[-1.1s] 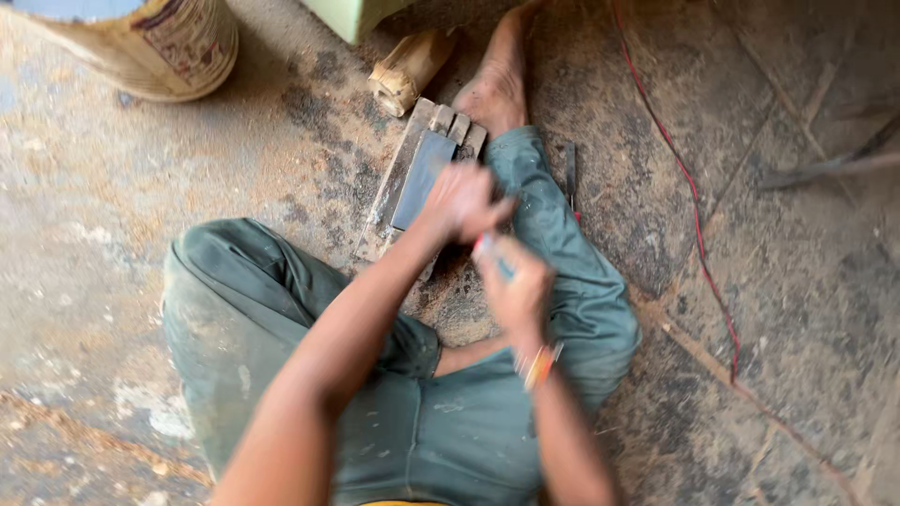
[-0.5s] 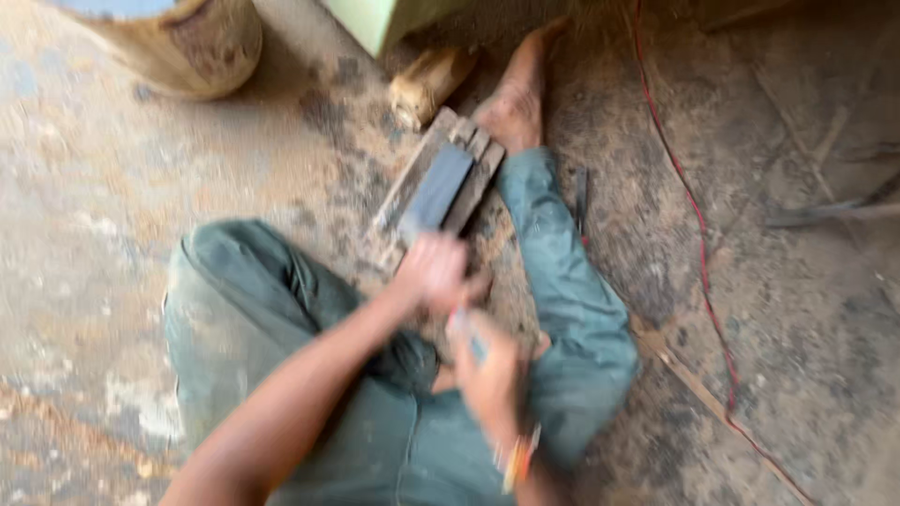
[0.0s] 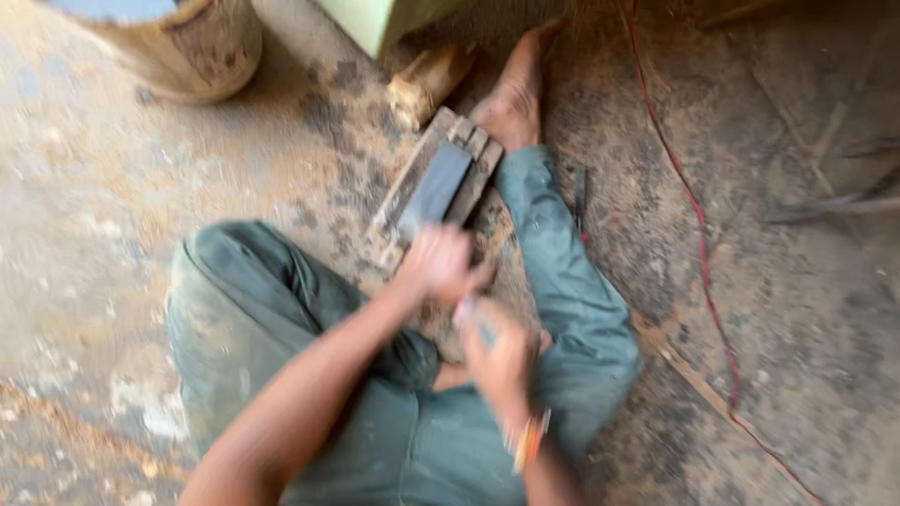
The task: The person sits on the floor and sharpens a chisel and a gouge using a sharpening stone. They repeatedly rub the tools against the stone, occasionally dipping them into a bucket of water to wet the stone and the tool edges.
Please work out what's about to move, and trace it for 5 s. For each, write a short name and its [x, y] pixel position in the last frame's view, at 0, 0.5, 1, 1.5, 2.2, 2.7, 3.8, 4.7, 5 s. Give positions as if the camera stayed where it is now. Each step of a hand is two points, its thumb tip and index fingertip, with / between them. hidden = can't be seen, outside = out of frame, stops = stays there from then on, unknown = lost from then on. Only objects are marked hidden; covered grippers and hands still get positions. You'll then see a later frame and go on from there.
chisel with teal handle: [456, 285] [458, 277] [456, 298] [460, 298] [492, 248] [484, 254] [501, 216] [475, 249] [463, 286]
left hand: [495, 263]/[457, 255] [495, 264]/[457, 265] [495, 280]/[458, 262] [507, 280]/[466, 272] [526, 242]/[491, 235] [516, 249]/[480, 237] [534, 206]/[499, 202] [507, 241]/[475, 236] [501, 270]/[465, 272]
right hand: [461, 308]/[465, 303] [462, 306]/[469, 303] [464, 323]/[468, 321] [467, 321]/[473, 319] [504, 272]/[507, 272] [500, 278]/[507, 280] [508, 237]/[521, 233] [485, 273]/[492, 275] [467, 322]/[470, 301]

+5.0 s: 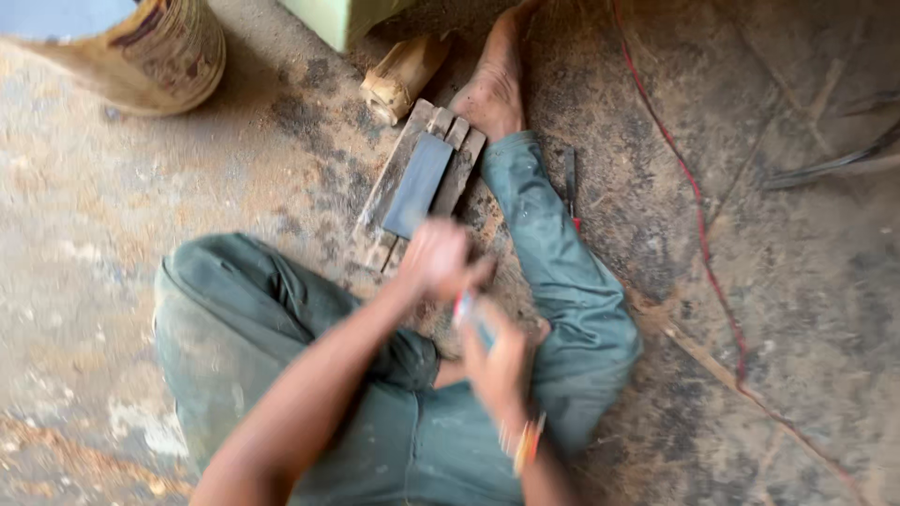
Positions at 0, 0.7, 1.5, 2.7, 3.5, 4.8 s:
chisel with teal handle: [456, 282] [477, 258] [449, 282] [469, 239] [471, 235] [504, 217]
left hand: [493, 263]/[458, 267] [511, 243]/[476, 246] [489, 250]/[458, 258] [495, 231]/[465, 223] [505, 210]/[472, 216] [534, 203]/[502, 208]
right hand: [461, 319]/[463, 298] [489, 288]/[490, 278] [455, 311]/[461, 297] [482, 266]/[494, 271] [478, 263]/[488, 249] [513, 240]/[518, 235]

